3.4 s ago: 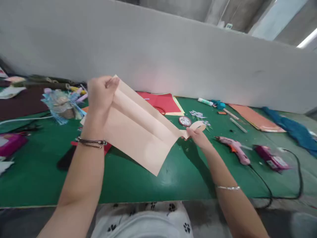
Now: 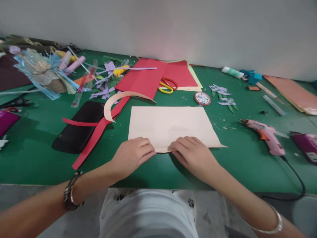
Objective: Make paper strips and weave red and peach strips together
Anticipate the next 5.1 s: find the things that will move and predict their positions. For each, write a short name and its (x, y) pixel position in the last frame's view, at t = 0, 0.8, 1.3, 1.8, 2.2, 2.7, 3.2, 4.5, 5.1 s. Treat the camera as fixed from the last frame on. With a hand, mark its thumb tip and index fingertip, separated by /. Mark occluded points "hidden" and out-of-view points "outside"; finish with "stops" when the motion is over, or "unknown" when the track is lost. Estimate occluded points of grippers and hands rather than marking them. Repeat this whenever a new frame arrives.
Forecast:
peach paper sheet: (171, 127) (170, 127) (170, 127) (169, 127) (170, 126) (170, 127) (171, 128) (169, 126) (162, 128)
left hand: (156, 151)/(151, 155) (144, 148)/(133, 155) (143, 147)/(133, 153) (132, 147)/(134, 150) (153, 173)/(157, 156) (168, 188)/(164, 152) (174, 190)/(167, 153) (170, 146)/(174, 144) (173, 150)/(164, 152)
right hand: (173, 150)/(172, 153) (161, 148)/(163, 152) (161, 147)/(164, 151) (161, 147)/(164, 151) (160, 148)/(164, 152) (176, 149)/(178, 151) (182, 145)/(185, 149) (184, 149)/(185, 151) (192, 151)/(194, 155)

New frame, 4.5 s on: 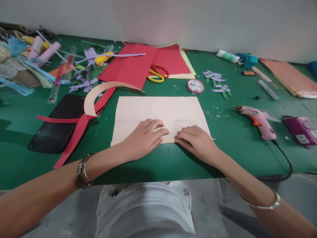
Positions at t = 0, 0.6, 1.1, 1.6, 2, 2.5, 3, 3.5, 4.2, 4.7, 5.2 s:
peach paper sheet: (159, 118) (152, 120) (152, 120) (153, 120) (153, 120) (154, 120) (155, 121) (159, 122) stops
left hand: (161, 138)/(165, 136) (164, 142)/(155, 145) (162, 141)/(151, 145) (159, 142)/(147, 146) (141, 140)/(129, 147) (116, 141)/(111, 146) (107, 141)/(117, 137) (131, 155)/(127, 151) (124, 152)/(116, 159) (125, 150)/(117, 156) (135, 172)/(140, 157)
right hand: (176, 140)/(177, 142) (184, 142)/(186, 146) (186, 140)/(192, 146) (189, 140)/(196, 146) (196, 139)/(200, 144) (196, 139)/(200, 144) (196, 139)/(200, 145) (196, 132)/(196, 132) (140, 149)/(145, 150) (140, 146)/(146, 149) (141, 146)/(147, 149)

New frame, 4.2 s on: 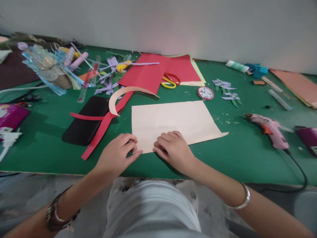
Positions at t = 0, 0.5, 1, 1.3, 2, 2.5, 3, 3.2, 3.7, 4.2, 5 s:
peach paper sheet: (173, 123) (172, 123) (172, 123) (172, 123) (171, 124) (172, 123) (165, 118) stops
left hand: (141, 149)/(133, 155) (141, 147)/(134, 153) (151, 167)/(154, 155) (156, 176)/(157, 151) (161, 180)/(159, 150) (161, 180)/(159, 150) (195, 166)/(200, 142) (195, 163)/(200, 139) (185, 161)/(192, 139) unknown
right hand: (154, 147)/(158, 150) (154, 145)/(159, 148) (155, 145)/(160, 148) (170, 144)/(176, 147) (201, 139)/(206, 142) (216, 136)/(221, 142) (210, 133)/(212, 140) (204, 135)/(210, 139) (208, 133)/(211, 139) (199, 138)/(197, 130) (211, 153)/(207, 135)

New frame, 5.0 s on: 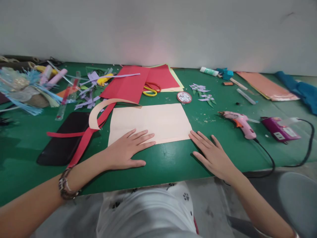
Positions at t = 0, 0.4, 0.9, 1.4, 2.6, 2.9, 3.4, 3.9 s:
peach paper sheet: (149, 123) (148, 123) (144, 116) (153, 114) (142, 126) (145, 132) (139, 125) (111, 120)
left hand: (145, 164)/(155, 144) (161, 144)/(160, 138) (177, 113)/(169, 118) (136, 100)/(132, 107) (160, 101)/(146, 107) (151, 102)/(143, 109) (145, 102)/(139, 109) (114, 86)/(115, 97)
right hand: (193, 152)/(188, 136) (182, 137)/(179, 138) (179, 114)/(183, 121) (193, 102)/(196, 112) (165, 97)/(163, 104) (163, 99)/(161, 104) (181, 102)/(180, 110) (226, 84)/(221, 93)

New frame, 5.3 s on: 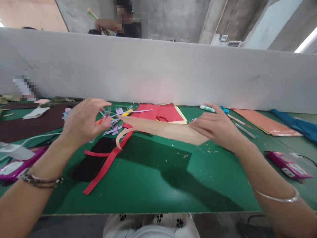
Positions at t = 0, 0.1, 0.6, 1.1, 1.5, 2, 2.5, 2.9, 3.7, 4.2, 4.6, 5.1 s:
peach paper sheet: (166, 130) (159, 130) (165, 146) (164, 142) (154, 153) (163, 132) (160, 131) (160, 134) (149, 139) (142, 132) (156, 129) (158, 141)
left hand: (110, 117)/(109, 109) (129, 129)/(130, 115) (160, 168)/(170, 157) (168, 181)/(176, 170) (185, 126)/(184, 99) (169, 85)/(171, 86) (166, 110)/(157, 110) (158, 113)/(149, 118) (134, 112)/(126, 122) (131, 108)/(124, 117) (145, 110)/(136, 114) (154, 112)/(148, 117)
right hand: (195, 126)/(191, 131) (193, 126)/(187, 131) (179, 139)/(175, 146) (177, 135)/(171, 136) (168, 142)/(160, 146) (178, 115)/(173, 119) (171, 110)/(168, 111) (166, 115)/(169, 123) (191, 125)/(191, 129) (211, 116)/(209, 120) (174, 118)/(175, 124) (173, 117)/(179, 126)

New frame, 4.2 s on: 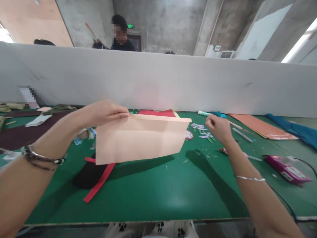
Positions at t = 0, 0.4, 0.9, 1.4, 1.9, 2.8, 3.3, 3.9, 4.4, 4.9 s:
peach paper sheet: (141, 138) (154, 135) (156, 146) (173, 149) (171, 154) (158, 151) (153, 156) (158, 155) (156, 157) (162, 152)
left hand: (131, 115)/(124, 124) (144, 116)/(135, 120) (153, 118)/(147, 123) (122, 104)/(122, 106) (144, 129)/(136, 134) (132, 124)/(126, 129) (131, 125)/(125, 130) (136, 128)/(129, 134) (142, 125)/(138, 130) (146, 114)/(148, 116)
right hand: (206, 121)/(205, 125) (171, 124)/(172, 129) (170, 122)/(176, 131) (189, 129)/(191, 137) (190, 131)/(192, 139) (188, 132)/(189, 137) (207, 130)/(206, 135) (161, 133)/(163, 139) (167, 130)/(168, 135) (160, 117)/(164, 126)

